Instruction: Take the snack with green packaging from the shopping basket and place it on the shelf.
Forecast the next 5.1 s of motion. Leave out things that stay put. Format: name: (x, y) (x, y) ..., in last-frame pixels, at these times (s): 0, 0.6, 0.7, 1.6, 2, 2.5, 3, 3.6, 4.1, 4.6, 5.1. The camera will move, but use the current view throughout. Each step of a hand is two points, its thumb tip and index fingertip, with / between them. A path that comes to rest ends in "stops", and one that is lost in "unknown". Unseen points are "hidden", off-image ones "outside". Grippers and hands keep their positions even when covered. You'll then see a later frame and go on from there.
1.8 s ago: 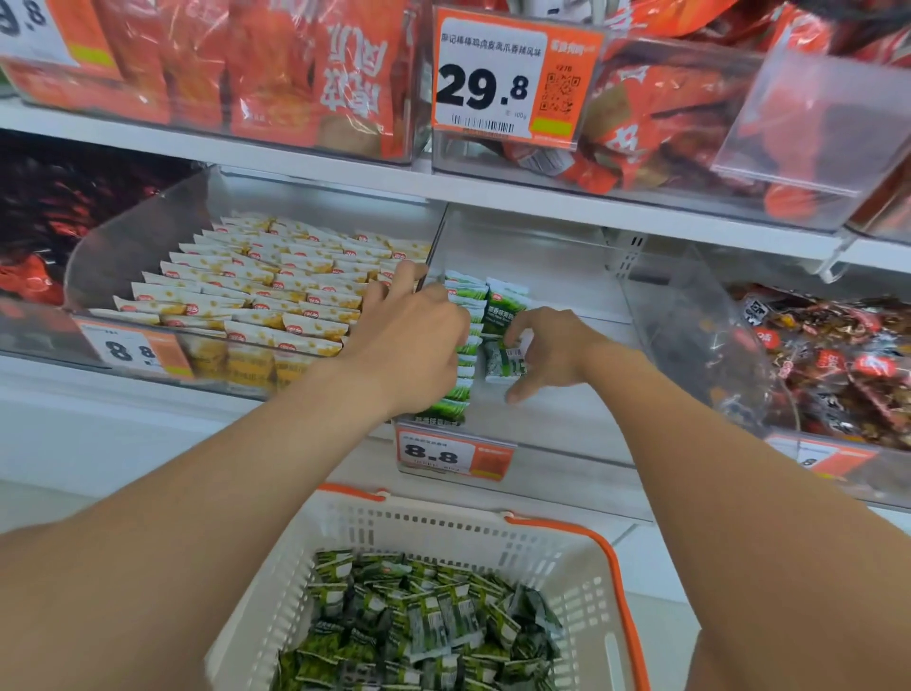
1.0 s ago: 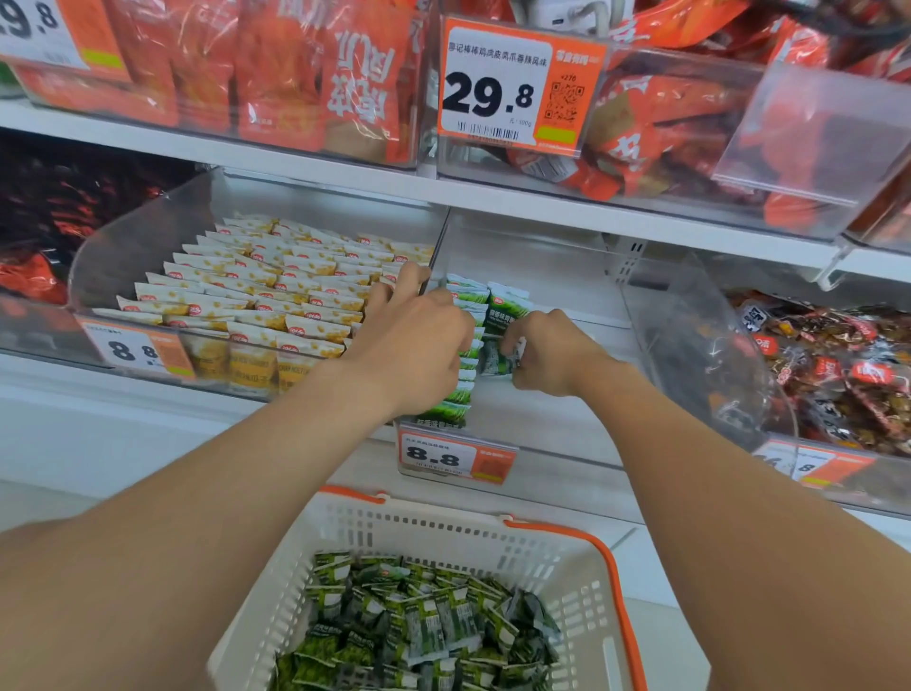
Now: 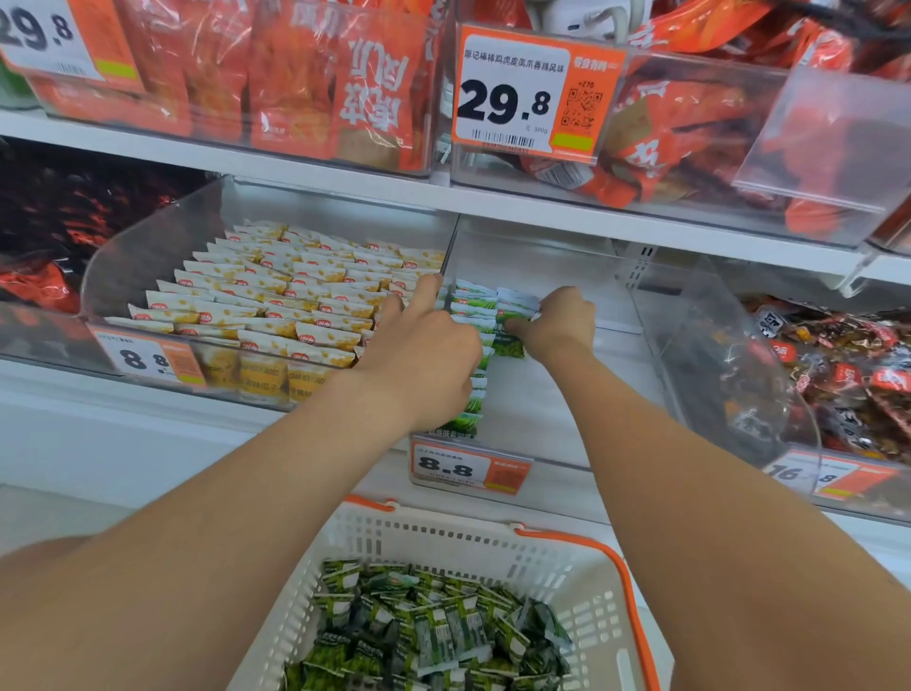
green snack packet: hidden hidden hidden hidden hidden (494, 604) (515, 508) (514, 356) (509, 347) stops
left hand: (454, 369)/(453, 375) (459, 369)/(482, 349) (462, 368)/(489, 341) (379, 603)/(390, 578) (389, 594)/(388, 598) (490, 561)/(479, 567) (513, 539)/(487, 492) (449, 415)/(449, 391) (443, 418)/(445, 409) (441, 410)/(429, 419) (347, 679)/(341, 688)
right hand: (503, 320)/(539, 317) (541, 352)/(566, 357) (547, 352)/(568, 367) (519, 645)/(519, 654) (499, 618)/(494, 621) (500, 598)/(514, 571) (513, 515)/(533, 513) (509, 351)/(530, 332) (508, 339)/(534, 324) (551, 342)/(530, 331) (442, 635)/(442, 620)

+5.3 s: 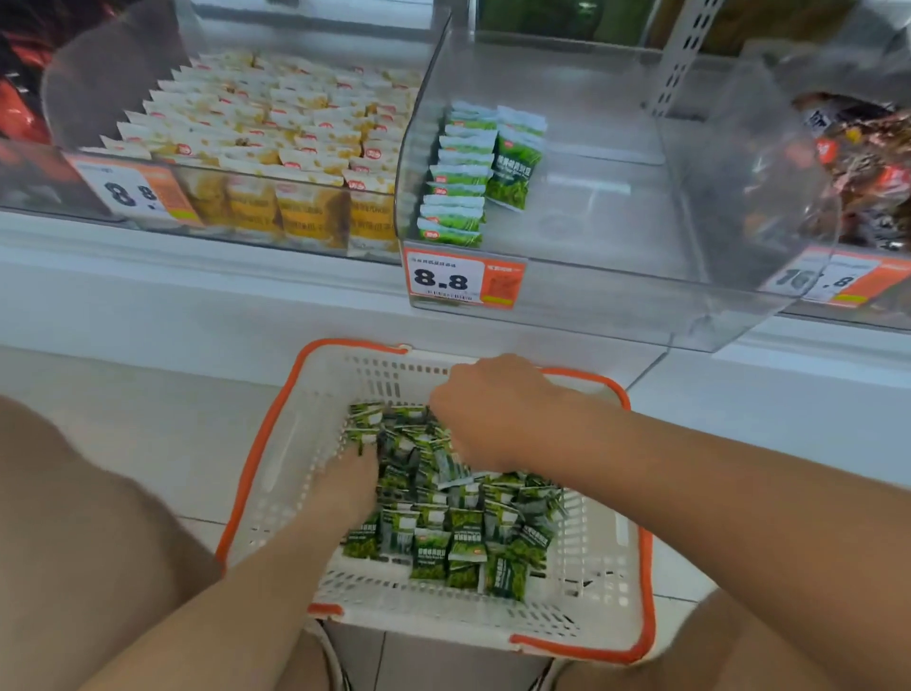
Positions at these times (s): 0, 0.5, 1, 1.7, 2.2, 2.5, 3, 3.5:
green snack packet: hidden hidden (420, 408) (470, 341) (510, 326) (528, 236) (549, 162) (518, 176)
left hand: (363, 488)/(366, 447) (375, 480)/(363, 476) (406, 371)/(418, 387) (442, 332)/(463, 363) (470, 327)/(502, 342) (496, 240)/(509, 231) (481, 219)/(498, 228) (503, 264)/(482, 255)
right hand: (463, 415)/(469, 420) (470, 420)/(471, 427) (468, 413)/(440, 359) (460, 345)/(464, 334) (483, 346)/(506, 322) (509, 248)/(512, 243) (545, 172)/(583, 177) (526, 182)/(542, 178)

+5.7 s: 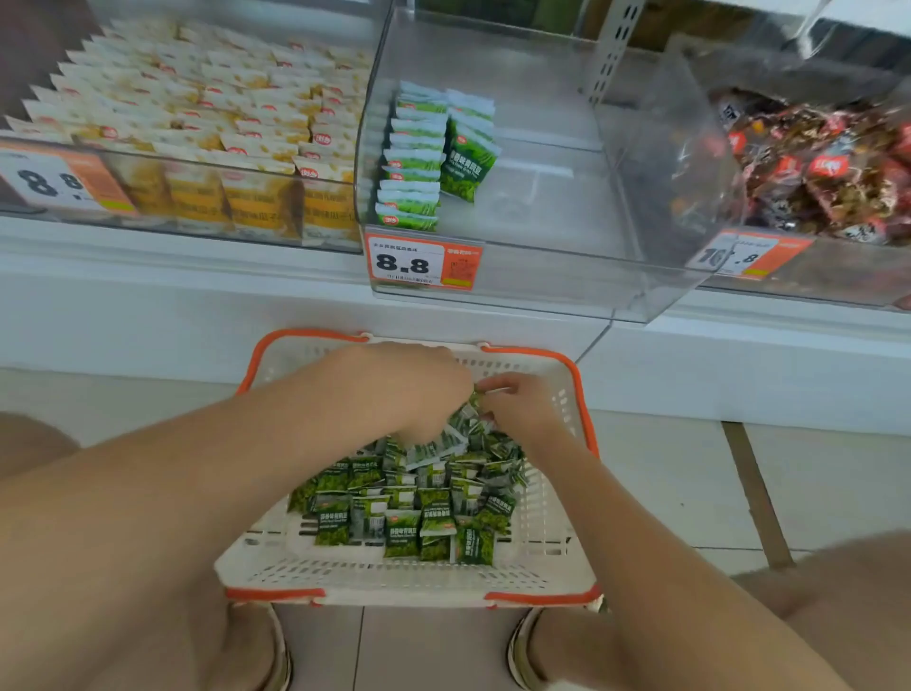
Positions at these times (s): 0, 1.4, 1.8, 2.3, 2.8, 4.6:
green snack packet: hidden (507, 170) (468, 182) (464, 172) (467, 157) (467, 157)
left hand: (431, 409)/(424, 411) (387, 177)/(402, 136) (349, 185)/(383, 174) (358, 182)/(390, 178) (374, 181)/(391, 154) (417, 409)/(424, 419)
right hand: (487, 403)/(479, 394) (502, 169)/(525, 175) (467, 184)/(496, 174) (466, 170)/(485, 160) (506, 175)/(514, 177) (473, 424)/(473, 423)

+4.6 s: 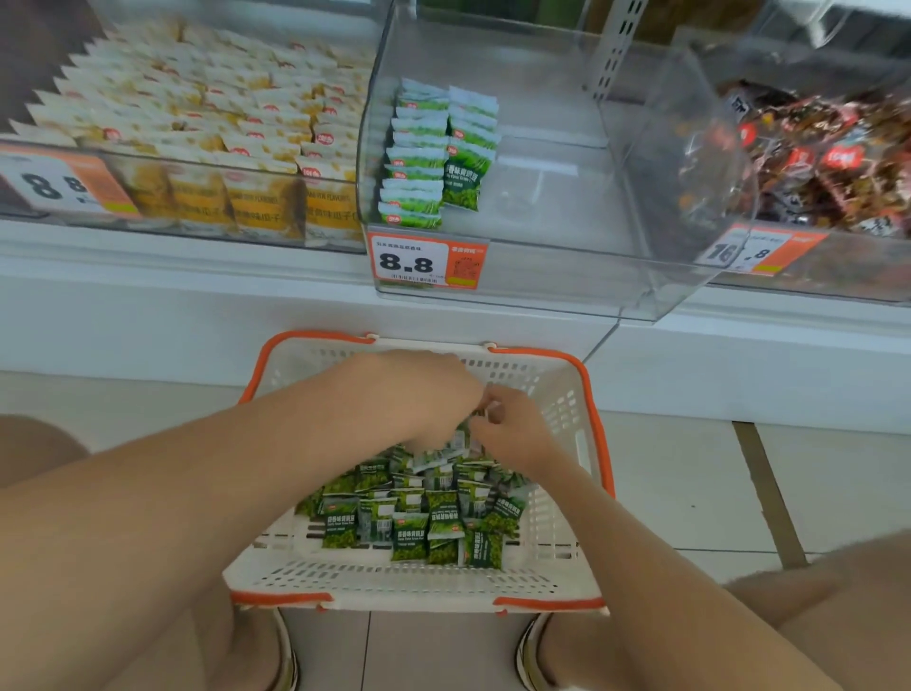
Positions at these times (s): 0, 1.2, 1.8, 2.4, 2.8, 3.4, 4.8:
green snack packet: hidden (479, 190) (470, 180) (473, 162) stops
left hand: (422, 409)/(428, 420) (438, 212)/(428, 172) (374, 222)/(429, 216) (437, 229)/(444, 218) (426, 427)/(411, 440) (367, 520)/(391, 479) (455, 222)/(474, 251)
right hand: (478, 424)/(479, 423) (472, 173)/(517, 222) (465, 183)/(494, 179) (506, 160)/(496, 165) (482, 382)/(496, 376) (478, 428)/(472, 430) (486, 246)/(516, 252)

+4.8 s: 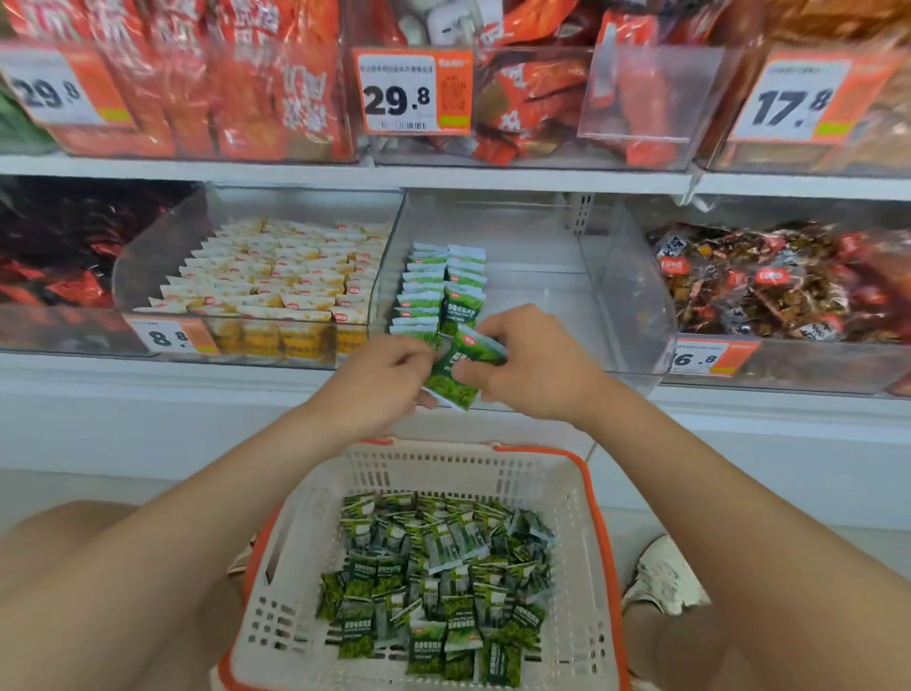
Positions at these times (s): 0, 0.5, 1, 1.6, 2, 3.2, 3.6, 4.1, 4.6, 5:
green snack packet: (463, 366) (465, 310) (462, 320) (456, 318) stops
green snack packet: (426, 647) (426, 647) (426, 647) (426, 647) (426, 647) hidden (474, 473) (473, 396) (482, 308) (466, 325)
left hand: (432, 356)/(448, 375) (446, 340)/(431, 325) (431, 353)/(438, 367) (428, 352)/(437, 367) (456, 359)/(434, 369) (421, 593)/(433, 593) (464, 443)/(484, 446) (469, 408)/(466, 358) (436, 328)/(439, 304) (432, 368)/(441, 365)
right hand: (455, 372)/(480, 374) (467, 317)/(472, 309) (464, 326)/(480, 314) (467, 333)/(477, 320) (491, 299)/(478, 308) (501, 512)/(494, 513) (500, 458)/(505, 432) (481, 403)/(486, 356) (484, 309)/(500, 281) (460, 328)/(473, 313)

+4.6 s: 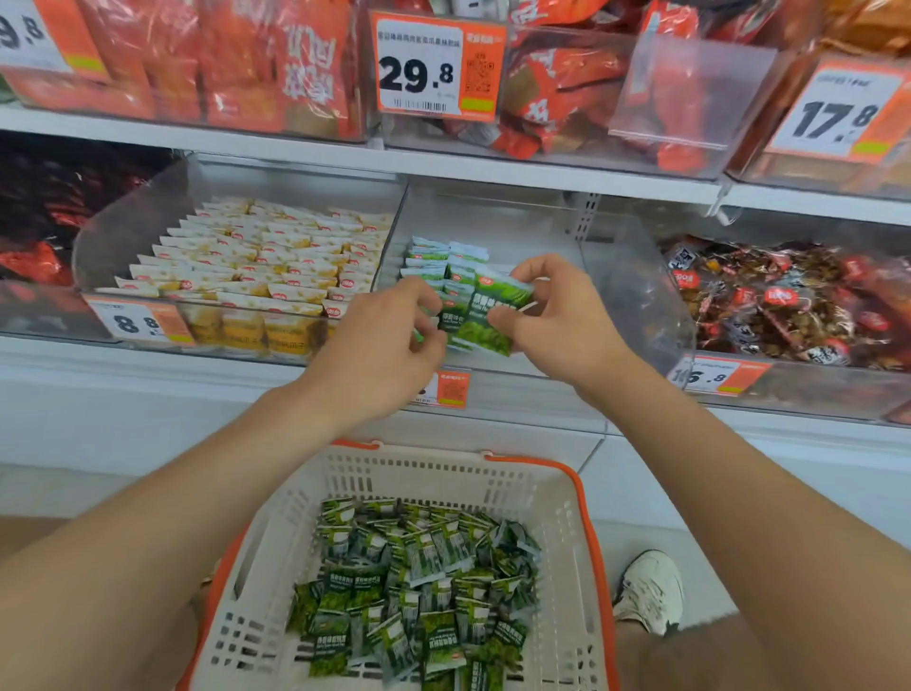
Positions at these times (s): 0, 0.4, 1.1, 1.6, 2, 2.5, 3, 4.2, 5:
green snack packet: (491, 312) (465, 328) (455, 331) stops
green snack packet: (394, 645) (394, 645) (394, 645) (394, 645) (394, 645) (399, 639) (473, 501) (491, 318) (449, 340)
left hand: (443, 331)/(446, 305) (434, 374)/(444, 371) (427, 363)/(444, 351) (444, 521)/(432, 531) (401, 622)/(399, 618) (388, 632)/(384, 631) (455, 492)/(460, 483) (432, 368)/(427, 341) (403, 362)/(423, 355)
right hand: (493, 314)/(513, 285) (461, 332)/(474, 316) (484, 339)/(500, 342) (494, 523)/(488, 497) (491, 549)/(491, 542) (494, 521)/(490, 530) (505, 512)/(461, 455) (485, 318)/(494, 290) (466, 342)/(465, 329)

